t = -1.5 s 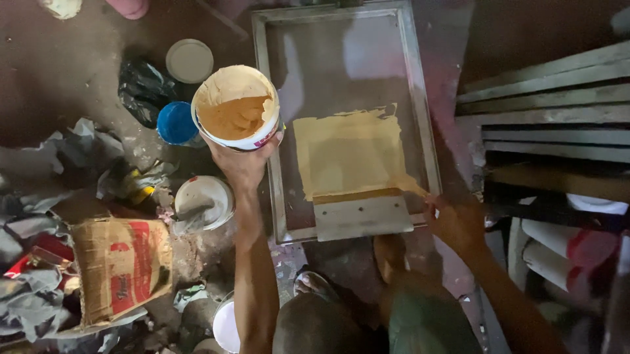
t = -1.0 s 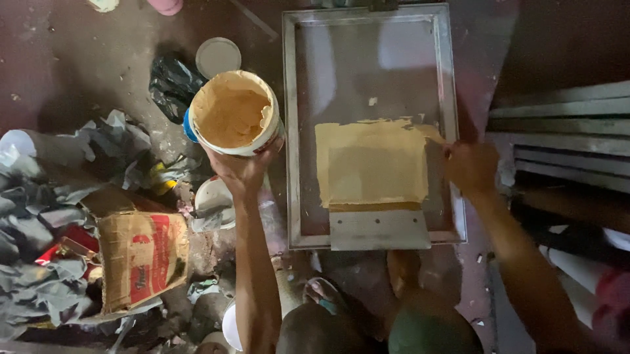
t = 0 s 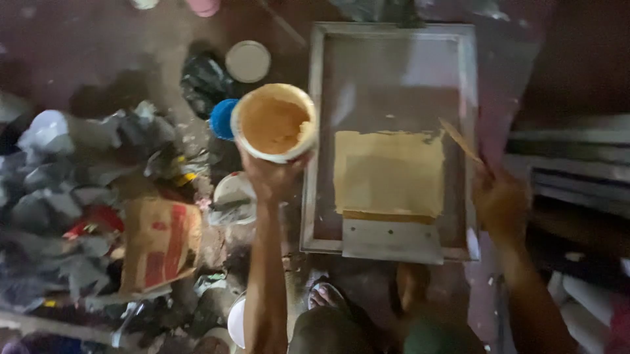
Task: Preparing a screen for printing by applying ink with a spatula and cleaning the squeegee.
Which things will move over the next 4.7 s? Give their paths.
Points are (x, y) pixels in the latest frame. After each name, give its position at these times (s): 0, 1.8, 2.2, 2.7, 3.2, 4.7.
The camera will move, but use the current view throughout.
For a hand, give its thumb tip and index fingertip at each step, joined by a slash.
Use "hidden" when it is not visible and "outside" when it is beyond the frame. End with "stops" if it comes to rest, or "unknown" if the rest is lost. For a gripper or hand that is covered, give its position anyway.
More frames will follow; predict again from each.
white tub of orange ink: (275, 124) (213, 200) (218, 198) stops
pink-handled spatula: (466, 148) (448, 158) (440, 177) (467, 211) (476, 224) (370, 218)
metal squeegee with yellow blade: (391, 239) (391, 239) (391, 239) (389, 231) (381, 199) (276, 139)
left hand: (306, 153)/(250, 123) (240, 205)/(206, 200) (240, 240)/(234, 225) (385, 238)/(383, 241) (367, 206)/(373, 200) (296, 177)/(285, 172)
right hand: (482, 173)/(488, 184) (474, 210)/(474, 199) (474, 213)/(462, 216) (503, 246)/(489, 246) (530, 250)/(532, 243) (394, 241)/(396, 229)

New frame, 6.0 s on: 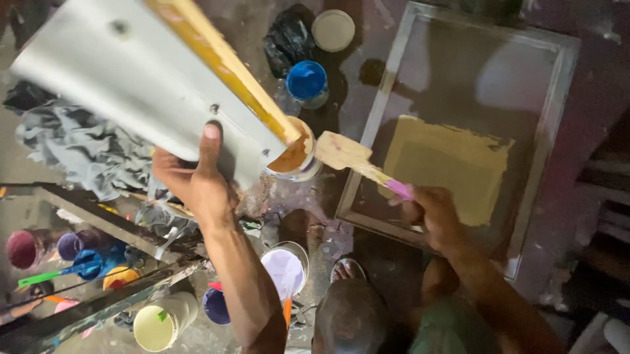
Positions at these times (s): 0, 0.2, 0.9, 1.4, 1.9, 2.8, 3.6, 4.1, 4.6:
pink-handled spatula: (364, 167) (340, 170) (341, 173) (405, 176) (497, 257) (526, 175) (441, 132) (432, 126) (430, 125)
metal squeegee with yellow blade: (162, 88) (215, 91) (268, 95) (263, 110) (269, 113) (266, 90) (220, 118) (218, 122) (179, 107)
left hand: (217, 110)/(194, 111) (233, 120)/(211, 108) (263, 135)/(258, 128) (248, 146)/(229, 132) (248, 119)/(228, 97) (274, 141)/(258, 115) (235, 148)/(232, 130) (237, 146)/(243, 131) (199, 142)/(194, 124)
right hand: (410, 184)/(400, 207) (378, 178)/(380, 200) (383, 186)/(393, 215) (433, 210)/(433, 220) (510, 286)/(510, 284) (551, 205)/(554, 215) (460, 142)/(470, 146) (460, 135)/(467, 136) (472, 145)/(460, 152)

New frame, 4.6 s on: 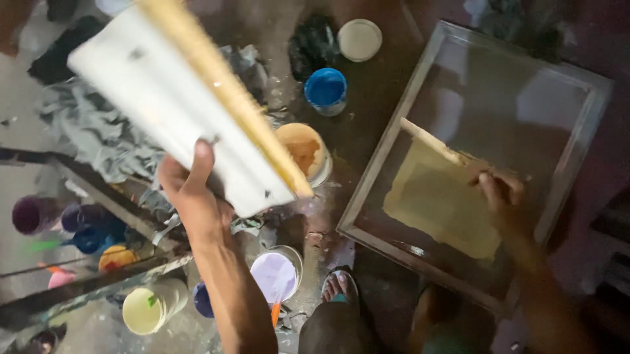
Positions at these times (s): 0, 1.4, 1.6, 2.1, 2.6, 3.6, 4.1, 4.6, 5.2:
pink-handled spatula: (443, 149) (502, 146) (576, 128) (531, 160) (525, 166) (600, 168) (603, 163) outside outside
metal squeegee with yellow blade: (192, 108) (273, 22) outside (441, 21) (427, 20) outside outside outside (555, 34)
left hand: (208, 143)/(206, 123) (244, 18)/(259, 3) outside (419, 27)/(445, 6) (403, 33)/(428, 18) (384, 39)/(358, 14) (427, 43)/(400, 15) (505, 87)/(467, 57) (513, 100)/(471, 99)
right hand: (484, 176)/(470, 181) (526, 219)/(508, 207) (562, 216)/(553, 197) (530, 233)/(536, 220) (527, 238)/(536, 221) (606, 247)/(620, 237) outside outside outside

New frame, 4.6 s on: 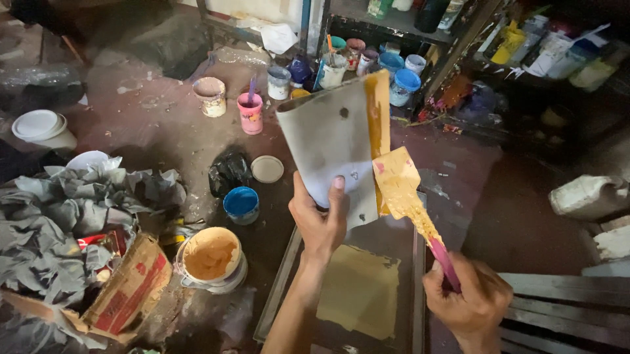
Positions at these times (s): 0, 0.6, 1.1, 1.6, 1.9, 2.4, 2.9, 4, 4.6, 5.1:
pink-handled spatula: (415, 213) (433, 186) (466, 195) (268, 272) (270, 273) (275, 275) (357, 233) (457, 260) (458, 263) (454, 267)
metal squeegee with yellow blade: (340, 148) (358, 162) (298, 117) (188, 211) (192, 219) (190, 223) (233, 177) (380, 131) stops
left hand: (339, 182)/(325, 171) (348, 190)/(333, 193) (277, 155)/(253, 136) (162, 252)/(150, 240) (174, 268)/(155, 256) (176, 274)/(153, 281) (215, 182)/(215, 167) (363, 125)/(378, 131) stops
right hand: (444, 264)/(449, 259) (457, 239)/(459, 237) (483, 254)/(480, 250) (299, 282)/(303, 300) (303, 282)/(301, 301) (310, 285)/(303, 302) (387, 269)/(383, 269) (474, 322)/(474, 316) (482, 327)/(480, 313) (493, 335)/(493, 320)

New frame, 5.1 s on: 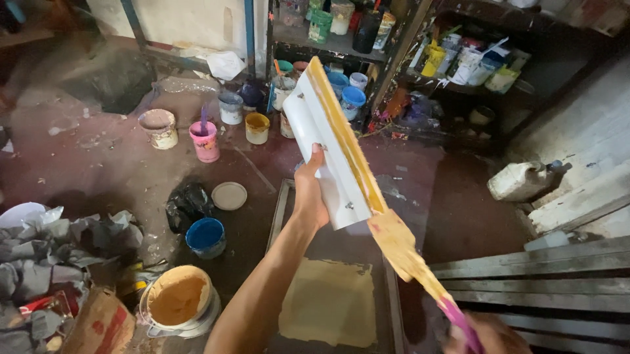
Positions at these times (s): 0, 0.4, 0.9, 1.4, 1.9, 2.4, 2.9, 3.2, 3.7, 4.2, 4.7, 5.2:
pink-handled spatula: (417, 267) (442, 280) (433, 280) (428, 289) (449, 289) (423, 298) (426, 289) (432, 283) (446, 266) (458, 246) (495, 264) (312, 290)
metal squeegee with yellow blade: (333, 148) (333, 142) (335, 145) (334, 147) (342, 153) (334, 148) (353, 163) (370, 180) (376, 203) (374, 211) (361, 202) (264, 161)
left hand: (318, 147)/(332, 153) (317, 145)/(327, 149) (319, 147)/(330, 149) (325, 140)/(329, 157) (330, 153)/(334, 152) (321, 151)/(323, 150) (340, 161)/(347, 161) (356, 178)/(362, 174) (365, 197)/(372, 190) (364, 205)/(369, 197) (347, 201)/(347, 191) (228, 180)/(243, 152)
right hand: (459, 324)/(457, 311) (485, 338)/(485, 331) (476, 335)/(473, 326) (483, 349)/(474, 342) outside/(505, 343) outside (473, 342)/(463, 345) (473, 343)/(465, 340) (482, 321)/(478, 316) (488, 303)/(489, 302) (527, 325)/(518, 323) (348, 299)/(342, 303)

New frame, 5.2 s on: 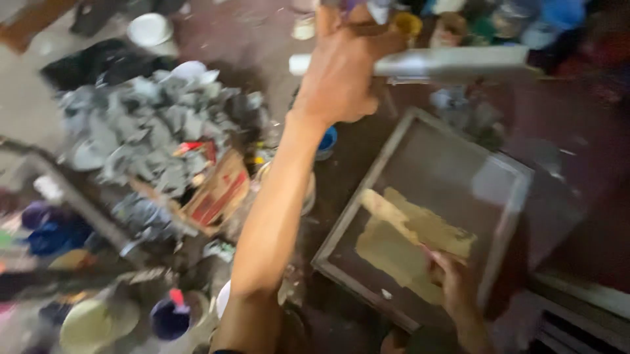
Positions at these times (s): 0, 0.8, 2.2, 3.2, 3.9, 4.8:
pink-handled spatula: (404, 228) (346, 210) (572, 250) (615, 271) (595, 248) (599, 249)
metal squeegee with yellow blade: (423, 65) (344, 53) (516, 84) (521, 86) (509, 59) (539, 62)
left hand: (370, 79)/(403, 45) (301, 62)/(324, 26) (487, 84)/(496, 86) (486, 86)/(487, 90) (476, 80)/(452, 53) (506, 97)/(482, 60)
right hand: (439, 254)/(430, 255) (376, 229)/(370, 244) (551, 319)/(557, 309) (579, 338)/(590, 326) (578, 311)/(583, 314) (611, 321)/(621, 323)

